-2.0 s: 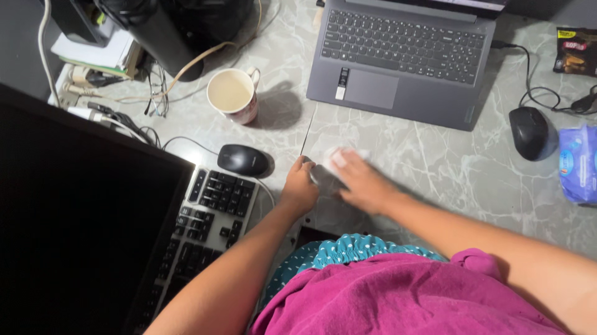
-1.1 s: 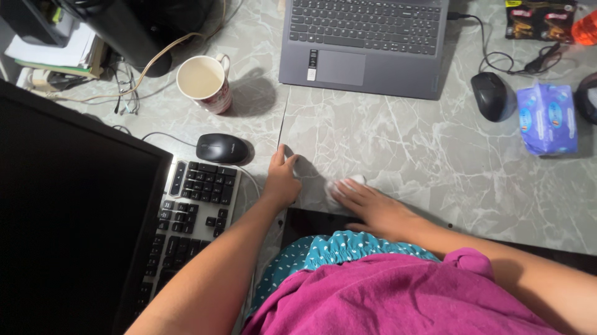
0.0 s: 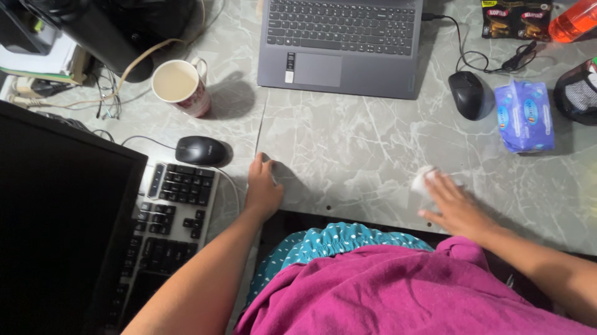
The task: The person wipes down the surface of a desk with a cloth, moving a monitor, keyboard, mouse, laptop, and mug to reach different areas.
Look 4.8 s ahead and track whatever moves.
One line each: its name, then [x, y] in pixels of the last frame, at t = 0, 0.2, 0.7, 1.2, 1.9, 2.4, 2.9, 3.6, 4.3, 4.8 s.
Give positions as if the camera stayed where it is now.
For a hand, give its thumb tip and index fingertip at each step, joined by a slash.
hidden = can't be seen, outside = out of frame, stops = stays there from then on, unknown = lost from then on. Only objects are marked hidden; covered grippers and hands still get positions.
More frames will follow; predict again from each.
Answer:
white wiping cloth: [426, 181] [442, 160] [383, 189] [472, 174] [479, 185] [490, 180] [405, 162] [390, 170] [374, 179] [381, 187]
white mug with red pattern: [181, 87] [181, 87] [181, 87] [181, 87] [181, 87] [181, 87] [181, 87] [197, 107] [254, 228] [234, 316]
left hand: [276, 186]/[273, 162] [293, 190]/[281, 167] [347, 227]/[332, 203] [383, 229]/[377, 207] [389, 230]/[385, 206] [353, 192]/[348, 179] [236, 118]/[185, 94] [221, 120]/[167, 104] [284, 234]/[230, 240] [263, 309]/outside
right hand: [417, 218]/[418, 181] [422, 184]/[441, 153] [384, 226]/[373, 187] [453, 202]/[465, 169] [469, 211]/[478, 178] [466, 200]/[488, 170] [387, 190]/[395, 155] unknown

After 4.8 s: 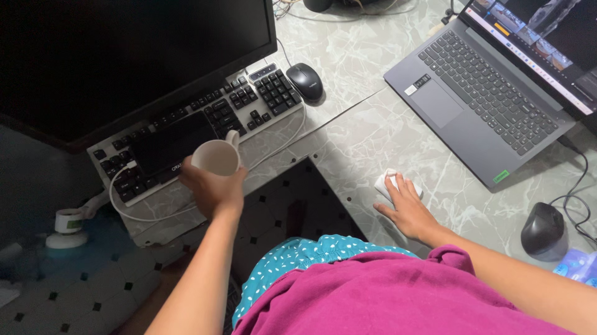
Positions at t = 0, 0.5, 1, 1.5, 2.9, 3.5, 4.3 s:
white wiping cloth: [396, 185] [405, 183] [433, 205] [453, 224] [478, 237] stops
white mug with red pattern: [217, 160] [217, 160] [228, 151] stops
gray laptop: [482, 98] [482, 98] [482, 98] [482, 98] [500, 87] [495, 76] [427, 53]
left hand: [244, 171]/[192, 157] [245, 175]/[189, 155] [337, 162]/[342, 153] [389, 121]/[395, 117] [470, 18]/[456, 19] [460, 16]/[459, 17] outside
right hand: [376, 207]/[387, 178] [384, 205]/[396, 175] [410, 225]/[432, 201] [426, 221]/[460, 226] outside/[577, 150] outside/[564, 129] [523, 98]/[488, 102]

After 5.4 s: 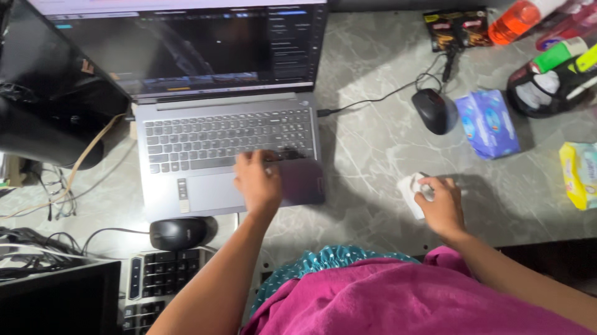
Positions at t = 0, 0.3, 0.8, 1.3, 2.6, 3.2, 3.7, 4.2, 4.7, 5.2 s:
white wiping cloth: [415, 194] [415, 194] [415, 194] [415, 194] [415, 194] [415, 194] [422, 196] [416, 193] [428, 156] [435, 204]
black wired mouse: [431, 111] [431, 111] [428, 119] [424, 126] [268, 239] [276, 228] [265, 238] stops
left hand: [273, 169]/[271, 157] [335, 171]/[336, 167] [354, 169]/[356, 164] [364, 174]/[364, 172] [252, 243]/[229, 239] [253, 232]/[257, 226] [322, 208]/[326, 204] [373, 213]/[371, 206] [408, 215]/[401, 208] [401, 215]/[395, 207]
right hand: [419, 196]/[422, 183] [436, 184]/[443, 172] [413, 124]/[442, 104] [419, 146]/[437, 116] [280, 264]/[270, 234] [277, 252]/[271, 212] [388, 215]/[398, 191] [417, 229]/[409, 196] [433, 183]/[425, 158] [455, 240]/[437, 215]

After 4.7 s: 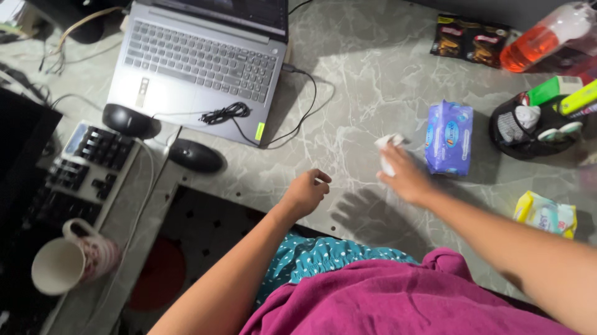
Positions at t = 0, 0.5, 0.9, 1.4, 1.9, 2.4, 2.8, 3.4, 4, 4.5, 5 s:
white wiping cloth: [390, 152] [371, 197] [376, 197] [371, 198] [403, 196] [394, 192] [370, 198] [327, 183] [307, 170] [325, 84] [284, 133]
left hand: [325, 189]/[326, 182] [321, 187]/[323, 181] [339, 189]/[341, 184] [339, 197]/[340, 191] [335, 197]/[337, 192] [313, 193]/[312, 187] [300, 192]/[299, 185] [290, 169]/[291, 160] [287, 145]/[288, 124] [269, 102]/[270, 117] [263, 97]/[266, 112]
right hand: [377, 177]/[380, 150] [368, 235]/[360, 204] [367, 225]/[379, 192] [362, 226]/[380, 195] [385, 225]/[392, 194] [381, 218]/[379, 187] [376, 226]/[356, 206] [341, 205]/[322, 182] [312, 198]/[294, 169] [318, 113]/[312, 80] [286, 157]/[271, 130]

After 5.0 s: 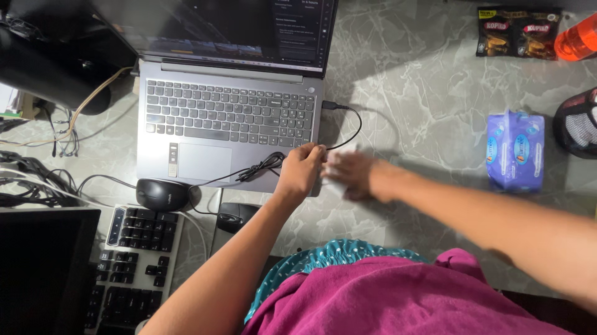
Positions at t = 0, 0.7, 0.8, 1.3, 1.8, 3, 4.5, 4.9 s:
white wiping cloth: [340, 173] [378, 189] [400, 168] [417, 117] [395, 69] [415, 21] [419, 7] [360, 40]
left hand: [320, 146]/[324, 161] [331, 178]/[330, 165] [333, 178]/[332, 164] [330, 143]/[333, 133] [314, 114]/[319, 109] [361, 73]/[365, 71] [352, 76]/[356, 73] [352, 77]/[354, 73]
right hand: [345, 198]/[323, 172] [380, 226]/[359, 197] [407, 205]/[387, 173] [400, 140]/[400, 112] [383, 82]/[378, 64] [404, 38]/[396, 16] [408, 21]/[398, 1] [365, 65]/[341, 53]

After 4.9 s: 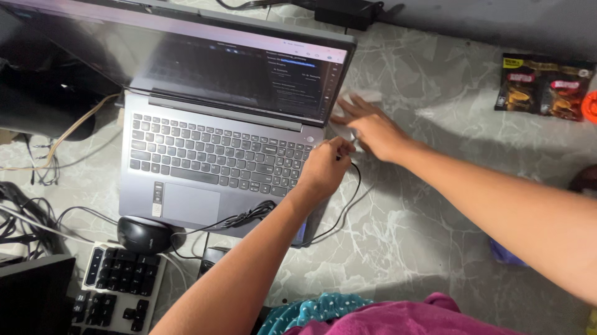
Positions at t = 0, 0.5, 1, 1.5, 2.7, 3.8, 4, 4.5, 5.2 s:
white wiping cloth: [356, 108] [424, 86] [440, 156] [393, 258] outside outside outside [544, 310] [438, 281]
purple tissue pack: [506, 250] [506, 250] [506, 250] [506, 250] [506, 250] [538, 234] [533, 231] [412, 259] [365, 285]
left hand: [346, 158]/[348, 151] [350, 166]/[354, 160] [358, 188]/[362, 180] [365, 242]/[370, 229] [390, 298]/[395, 281] [566, 307]/[569, 271] [558, 293]/[553, 268] [416, 301]/[417, 296] [375, 317]/[382, 296]
right hand: [361, 135]/[336, 119] [421, 98]/[410, 76] [437, 180]/[413, 146] [399, 274]/[375, 250] outside/[487, 327] outside outside [541, 331]/[525, 300] [444, 314]/[421, 286]

